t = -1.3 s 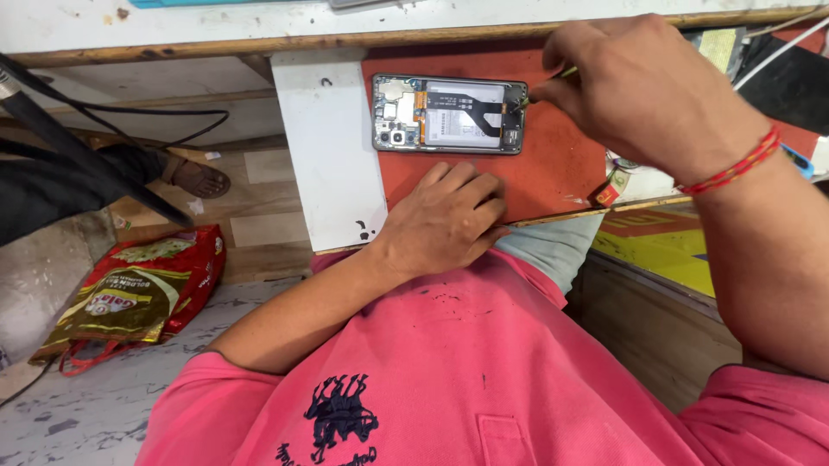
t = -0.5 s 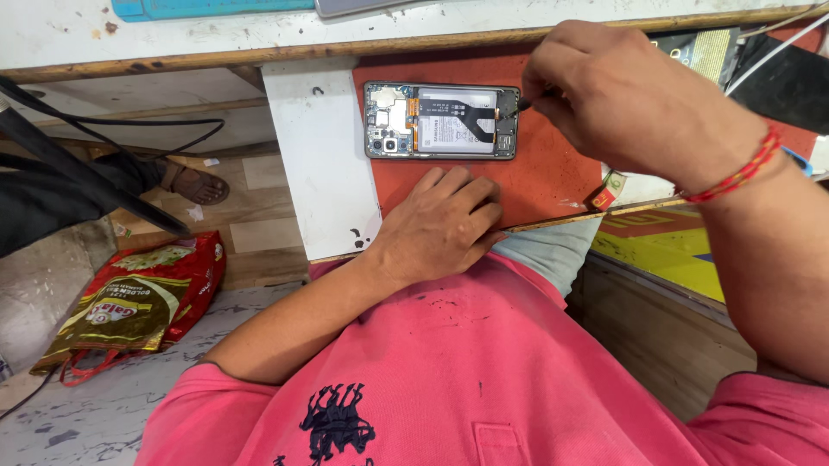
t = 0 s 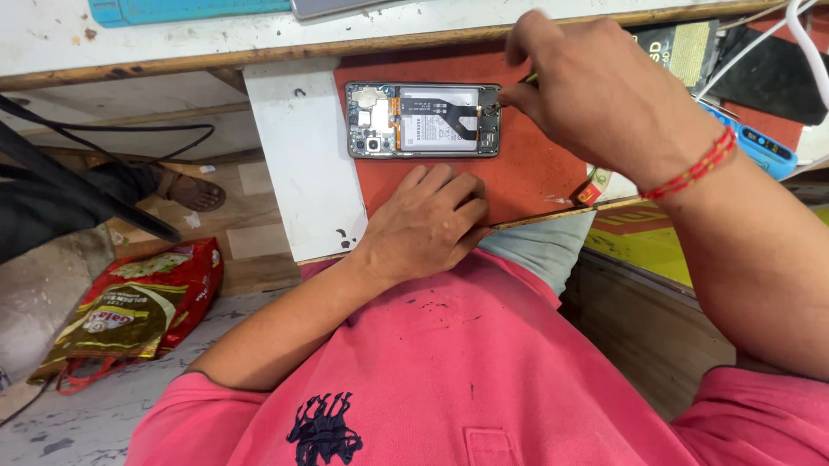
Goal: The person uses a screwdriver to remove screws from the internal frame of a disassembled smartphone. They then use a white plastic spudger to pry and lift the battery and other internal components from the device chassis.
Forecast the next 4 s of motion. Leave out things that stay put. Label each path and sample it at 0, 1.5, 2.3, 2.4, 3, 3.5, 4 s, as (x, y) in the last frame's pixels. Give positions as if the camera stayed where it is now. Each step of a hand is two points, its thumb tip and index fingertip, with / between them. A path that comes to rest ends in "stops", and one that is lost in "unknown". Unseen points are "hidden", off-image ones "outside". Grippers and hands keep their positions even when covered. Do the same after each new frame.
black and yellow-green precision screwdriver: (528, 82) (562, 115) (597, 128) (601, 125) hidden hidden (562, 155)
left hand: (487, 235)/(475, 217) (485, 139)/(482, 106) outside outside (439, 136)/(436, 110) (456, 194)/(457, 175) (456, 195)/(456, 171)
right hand: (503, 108)/(520, 71) (553, 124)/(585, 103) (590, 133)/(624, 135) (599, 131)/(630, 137) (721, 200)/(746, 203) (707, 174)/(725, 173) (559, 156)/(574, 152)

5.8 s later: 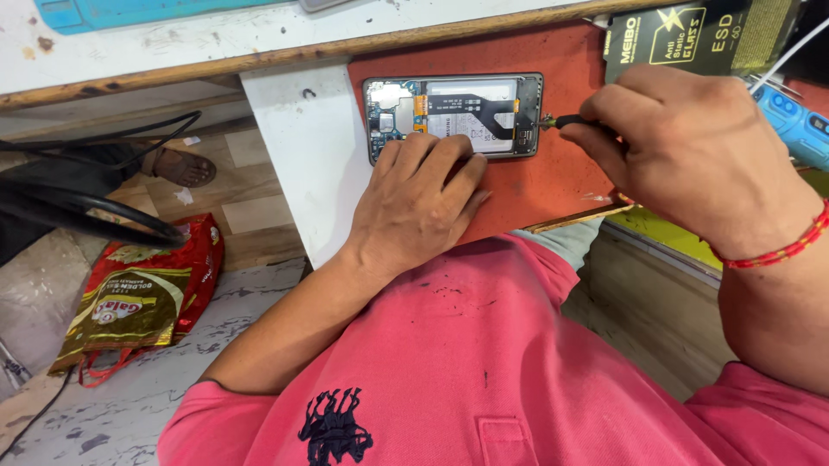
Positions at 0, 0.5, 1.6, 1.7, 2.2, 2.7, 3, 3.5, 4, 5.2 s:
black and yellow-green precision screwdriver: (580, 123) (556, 131) (553, 98) (564, 113) (559, 113) (561, 112) (563, 111) (560, 109) (606, 137) (634, 148)
left hand: (481, 196)/(480, 161) (484, 196)/(484, 162) (486, 192)/(485, 161) (485, 191)/(485, 159) (484, 193)/(486, 160) (483, 192)/(485, 160) (481, 191)/(484, 160) (514, 175)/(516, 134) (518, 139)/(528, 123) outside
right hand: (574, 139)/(604, 126) (586, 144)/(590, 121) (589, 119)/(569, 105) (587, 123)/(568, 104) (559, 126)/(579, 89) (580, 113)/(582, 94) (574, 123)/(584, 97) (570, 120)/(573, 98) (608, 144)/(634, 148) (629, 149)/(655, 166)

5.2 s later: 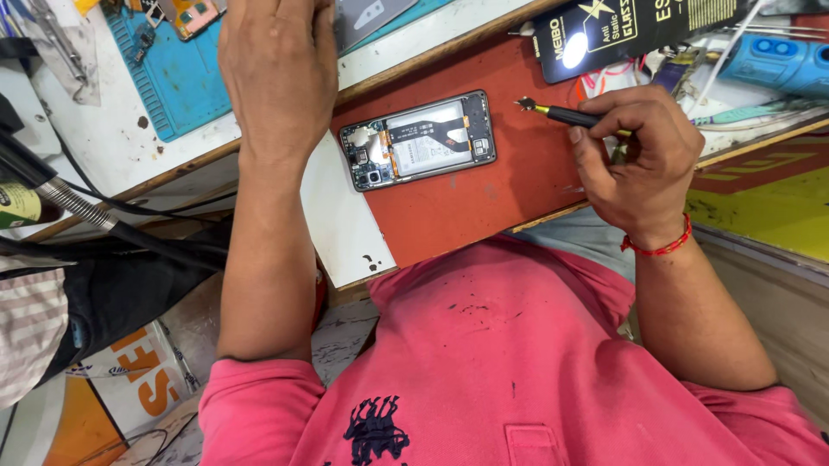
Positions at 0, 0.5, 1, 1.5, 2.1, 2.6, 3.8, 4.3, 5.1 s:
black and yellow-green precision screwdriver: (579, 119) (567, 102) (523, 104) (501, 118) (434, 141) (432, 138) (438, 145) (421, 147) (466, 135)
left hand: (320, 17)/(317, 4) (452, 178)/(444, 161) (465, 204)/(455, 174) (464, 204)/(453, 172) (431, 174)/(427, 113) (470, 138)/(453, 115) (462, 147)/(448, 117) (458, 147)/(436, 125) (451, 165)/(424, 134)
right hand: (576, 122)/(606, 132) (563, 94)/(620, 58) (515, 108)/(569, 89) (493, 124)/(540, 106) (424, 199)/(456, 119) (416, 212)/(454, 120) (420, 217)/(451, 120) (414, 216)/(447, 130) (448, 154)/(458, 120)

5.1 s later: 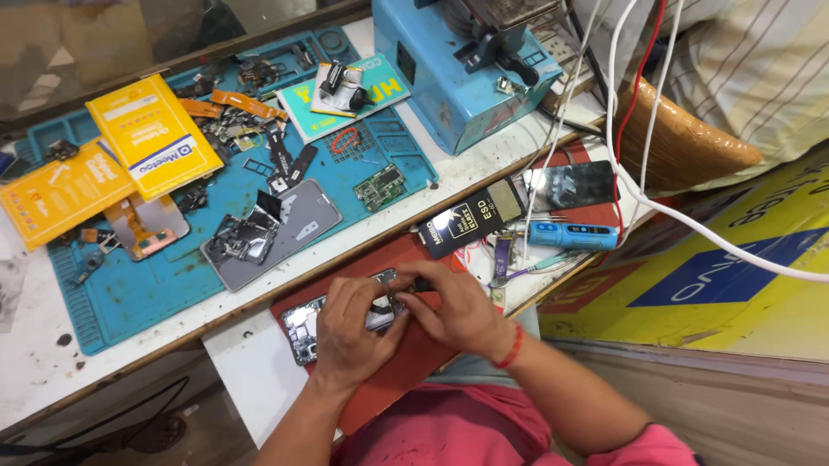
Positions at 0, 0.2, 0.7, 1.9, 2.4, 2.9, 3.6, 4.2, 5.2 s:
black and yellow-green precision screwdriver: (414, 286) (403, 273) (395, 278) (476, 243) (468, 269) (457, 281) (421, 291) (410, 296) (409, 296)
left hand: (406, 308)/(386, 288) (385, 298)/(374, 290) (391, 297)/(377, 286) (303, 224)/(300, 223) (397, 307)/(388, 293) (405, 318)/(395, 297) stops
right hand: (403, 300)/(409, 277) (407, 280)/(416, 264) (400, 278)/(401, 264) (474, 245)/(490, 245) (460, 269)/(477, 264) (445, 285)/(461, 281) (442, 295)/(438, 284) (431, 300)/(426, 282) (432, 297)/(418, 284)

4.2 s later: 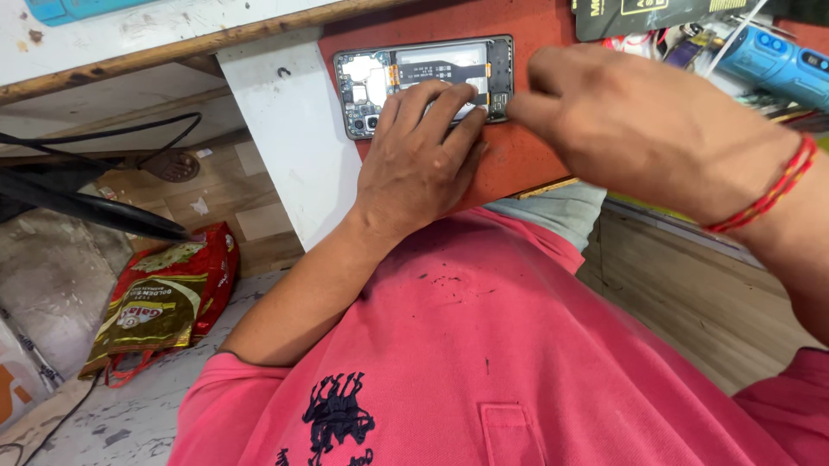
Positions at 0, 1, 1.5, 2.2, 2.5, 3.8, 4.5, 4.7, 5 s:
black and yellow-green precision screwdriver: (513, 114) (511, 114) (540, 96) (517, 105) (518, 104) hidden hidden hidden hidden
right hand: (545, 130)/(546, 100) (547, 126)/(532, 99) (543, 118)/(552, 81) (532, 106)/(548, 79) (533, 105)/(542, 77) unknown

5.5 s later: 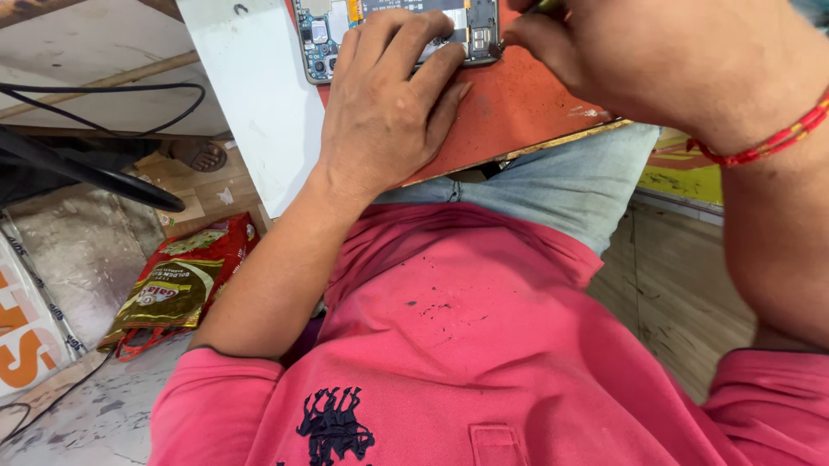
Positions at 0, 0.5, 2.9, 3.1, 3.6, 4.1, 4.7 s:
black and yellow-green precision screwdriver: hidden (581, 41) outside outside (577, 10) (555, 5) (519, 23)
left hand: (457, 89)/(455, 52) (469, 82)/(469, 62) (353, 0)/outside (466, 133)/(452, 78) (474, 129)/(457, 87) (478, 130)/(460, 89) (471, 142)/(452, 129)

